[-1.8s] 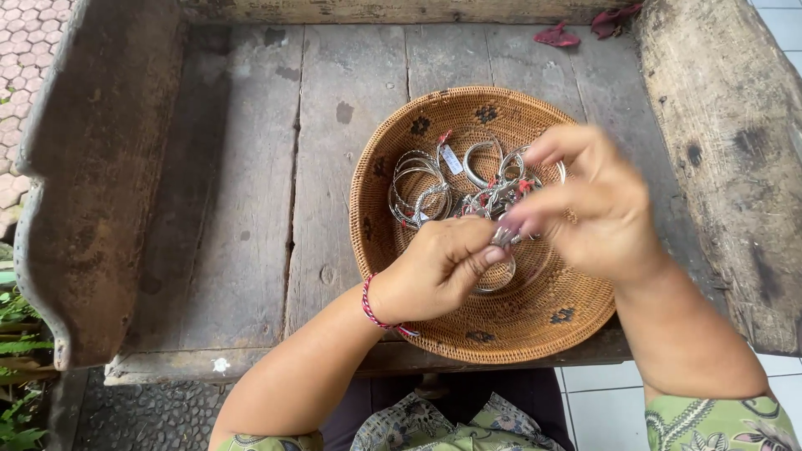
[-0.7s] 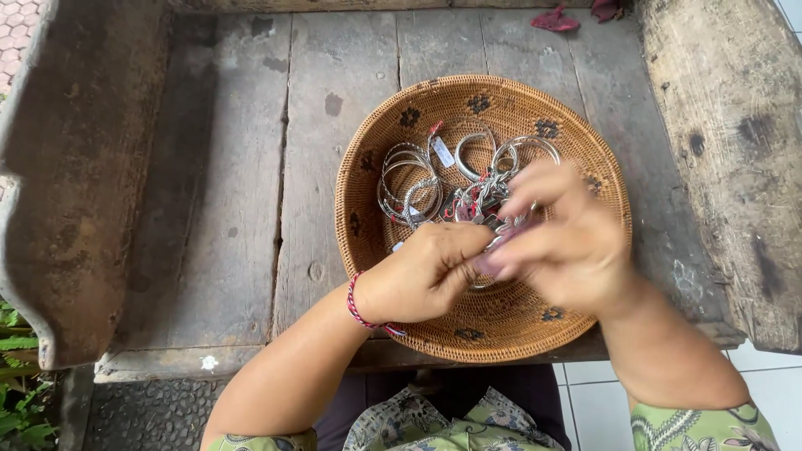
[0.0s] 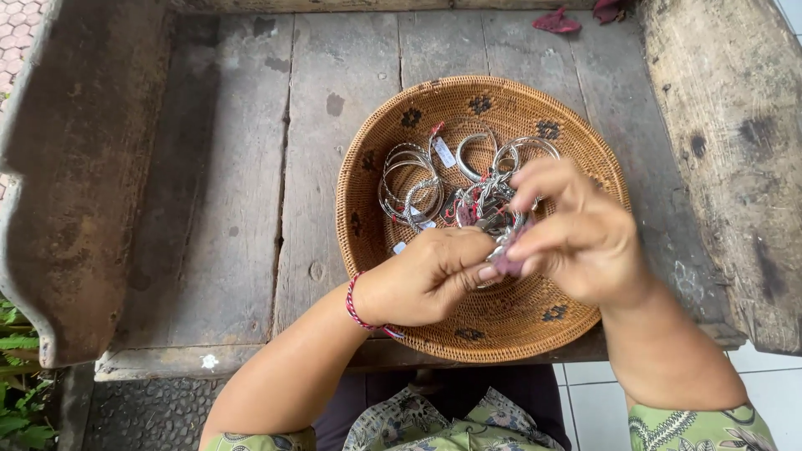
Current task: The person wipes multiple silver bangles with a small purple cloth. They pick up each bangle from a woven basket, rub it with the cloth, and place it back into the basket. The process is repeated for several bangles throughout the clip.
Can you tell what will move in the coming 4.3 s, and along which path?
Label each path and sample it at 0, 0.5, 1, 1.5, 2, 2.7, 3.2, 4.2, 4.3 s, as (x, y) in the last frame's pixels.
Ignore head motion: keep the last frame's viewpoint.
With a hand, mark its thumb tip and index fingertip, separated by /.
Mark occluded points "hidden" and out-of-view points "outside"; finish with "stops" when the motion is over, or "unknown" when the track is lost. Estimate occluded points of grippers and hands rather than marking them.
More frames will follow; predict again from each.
small purple cloth: (510, 261) (519, 224) (532, 250) (516, 259) (515, 249) (499, 256) (527, 239) (505, 245) (505, 248)
bunch of silver bangles: (501, 244) (498, 241) (512, 275) (503, 265) (503, 273) (491, 262) (505, 250) (491, 259) (493, 255)
left hand: (495, 272)/(480, 283) (496, 272)/(516, 267) (500, 302)/(507, 315) (502, 296)/(473, 298) (497, 297)/(518, 296) (486, 270)/(470, 279) (493, 271)/(499, 283) (487, 265)/(470, 275) (486, 263)/(484, 274)
right hand: (523, 271)/(519, 262) (539, 227)/(532, 214) (543, 256)/(539, 246) (520, 251)/(519, 239) (517, 260)/(516, 247) (494, 266)/(498, 262) (531, 229)/(530, 221) (508, 254)/(507, 259) (497, 263)/(500, 256)

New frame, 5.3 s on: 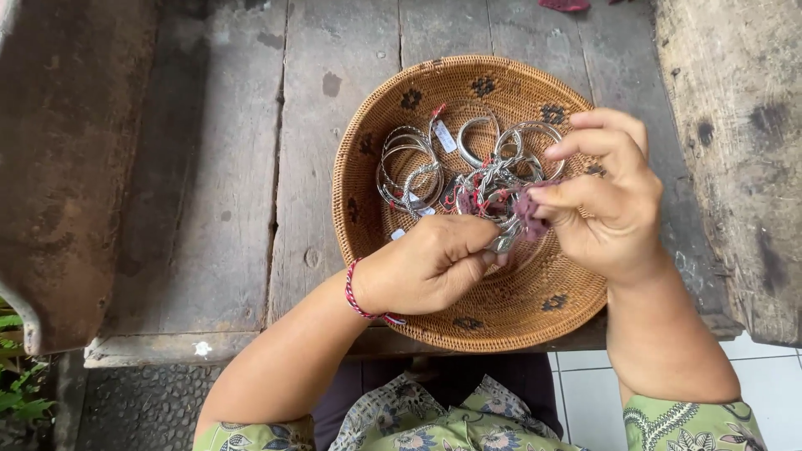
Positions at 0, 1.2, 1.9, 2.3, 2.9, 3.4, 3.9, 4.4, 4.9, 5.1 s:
small purple cloth: (531, 213) (537, 217) (524, 214) (512, 219) (531, 217) (539, 238) (510, 249) (534, 264) (526, 286) (526, 259)
bunch of silver bangles: (508, 236) (508, 243) (502, 234) (497, 230) (506, 226) (505, 208) (496, 220) (508, 258) (501, 277) (490, 254)
left hand: (487, 254)/(472, 269) (485, 257)/(501, 278) (498, 248)/(464, 258) (496, 245)/(473, 257) (498, 254)/(512, 249) (489, 239)/(501, 245) (495, 259)/(483, 272) (492, 269)/(493, 280) (483, 274)/(490, 297) (470, 248)/(478, 274)
right hand: (536, 206)/(535, 198) (552, 215)/(544, 205) (536, 213)/(534, 206) (510, 234)/(513, 228) (549, 224)/(542, 209) (554, 222)/(554, 226) (509, 250)/(504, 231) (547, 259)/(528, 272) (528, 273)/(513, 282) (537, 241)/(517, 252)

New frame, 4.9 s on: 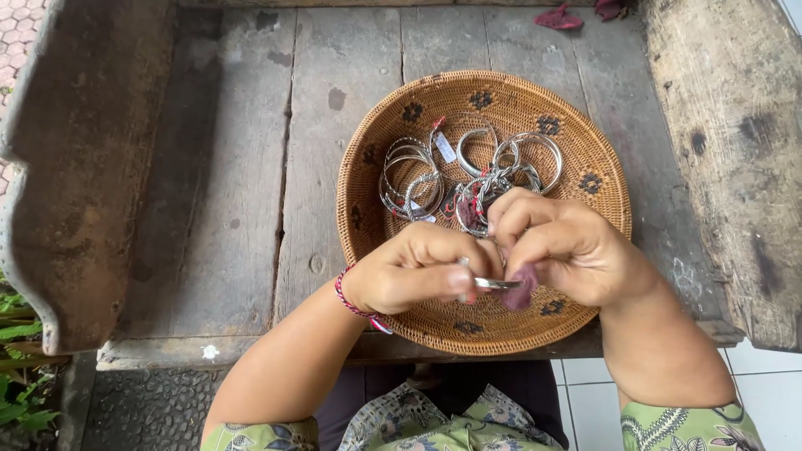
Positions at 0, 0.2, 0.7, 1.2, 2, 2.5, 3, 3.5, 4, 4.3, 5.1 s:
small purple cloth: (520, 288) (521, 263) (508, 251) (537, 235) (526, 268) (526, 238) (534, 216) (512, 231) (524, 226) (505, 244) (515, 257)
bunch of silver bangles: (496, 279) (486, 258) (493, 240) (490, 245) (491, 261) (476, 221) (497, 207) (497, 219) (493, 210) (492, 227) (490, 248)
left hand: (478, 275)/(485, 298) (466, 251)/(474, 276) (495, 254)/(478, 273) (473, 244)/(471, 263) (464, 259)/(460, 278) (437, 217)/(472, 216) (477, 230)/(479, 240) (469, 242)/(499, 245) (476, 234)/(480, 241) (496, 247)/(475, 261) (478, 253)/(466, 273)
right hand: (521, 275)/(508, 285) (530, 245)/(512, 256) (505, 263)/(511, 259) (552, 226)/(534, 218) (530, 254)/(515, 261) (521, 232)/(509, 230) (528, 208)/(521, 195) (519, 213)/(523, 225) (515, 223)/(503, 213) (500, 247)/(504, 238) (514, 259)/(502, 259)

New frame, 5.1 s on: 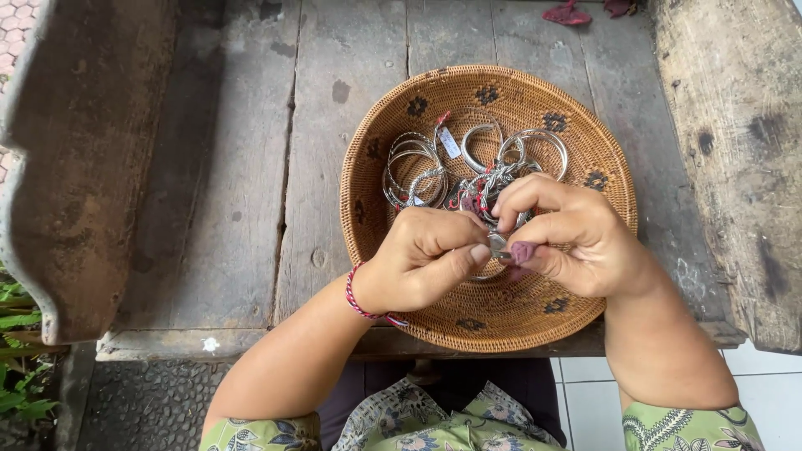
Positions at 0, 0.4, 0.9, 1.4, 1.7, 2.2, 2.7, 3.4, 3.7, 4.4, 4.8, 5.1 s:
small purple cloth: (523, 254) (526, 250) (523, 236) (522, 235) (521, 248) (531, 284) (535, 227) hidden hidden hidden hidden hidden
bunch of silver bangles: (497, 244) (495, 243) (491, 220) (503, 250) (490, 233) (492, 234) (452, 228) (442, 231) (442, 215) (437, 222) (432, 229) (429, 243)
left hand: (486, 250)/(473, 270) (475, 235)/(477, 262) (468, 206)/(474, 234) (496, 235)/(489, 266) (475, 207)/(476, 237) (477, 212)/(507, 173) (461, 202)/(500, 173) (450, 199)/(470, 187) (449, 203)/(480, 145) (447, 193)/(480, 158) (439, 221)/(441, 224) (432, 252)/(413, 254)
right hand: (522, 256)/(509, 256) (512, 250)/(507, 250) (509, 235)/(499, 233) (517, 241)/(520, 266) (503, 250)/(506, 253) (506, 288)/(515, 268) (538, 229)/(541, 214) (424, 218)/(449, 221) (413, 194)/(458, 195) (442, 176)/(455, 198) (419, 235)/(427, 223) (437, 236)/(443, 238)

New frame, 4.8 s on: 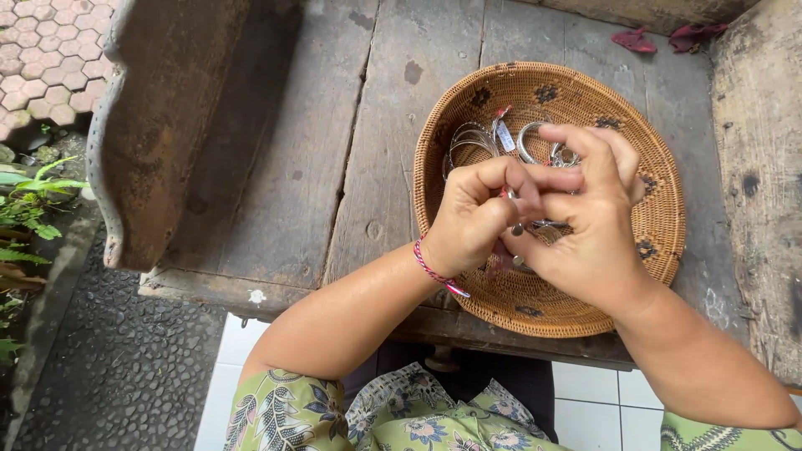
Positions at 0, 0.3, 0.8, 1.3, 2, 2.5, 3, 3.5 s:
small purple cloth: hidden hidden (558, 181) (532, 183) (554, 179) (566, 193) (581, 181) (587, 188)
bunch of silver bangles: (516, 213) (512, 226) (536, 164) (517, 176) (533, 177) (543, 182) (551, 183) (555, 184)
left hand: (527, 206)/(531, 209) (528, 232)/(505, 232) (527, 161)/(533, 169) (516, 181)/(483, 202) (524, 186)/(504, 196) (550, 195)/(514, 207) (547, 201)/(526, 200) (533, 201)/(525, 198)
right hand: (498, 217)/(509, 208) (511, 223)/(516, 225) (576, 163)/(587, 187) (537, 184)/(523, 155) (551, 167)/(550, 176) (581, 187)/(554, 168) (580, 167)/(573, 166) (568, 185)/(569, 185)

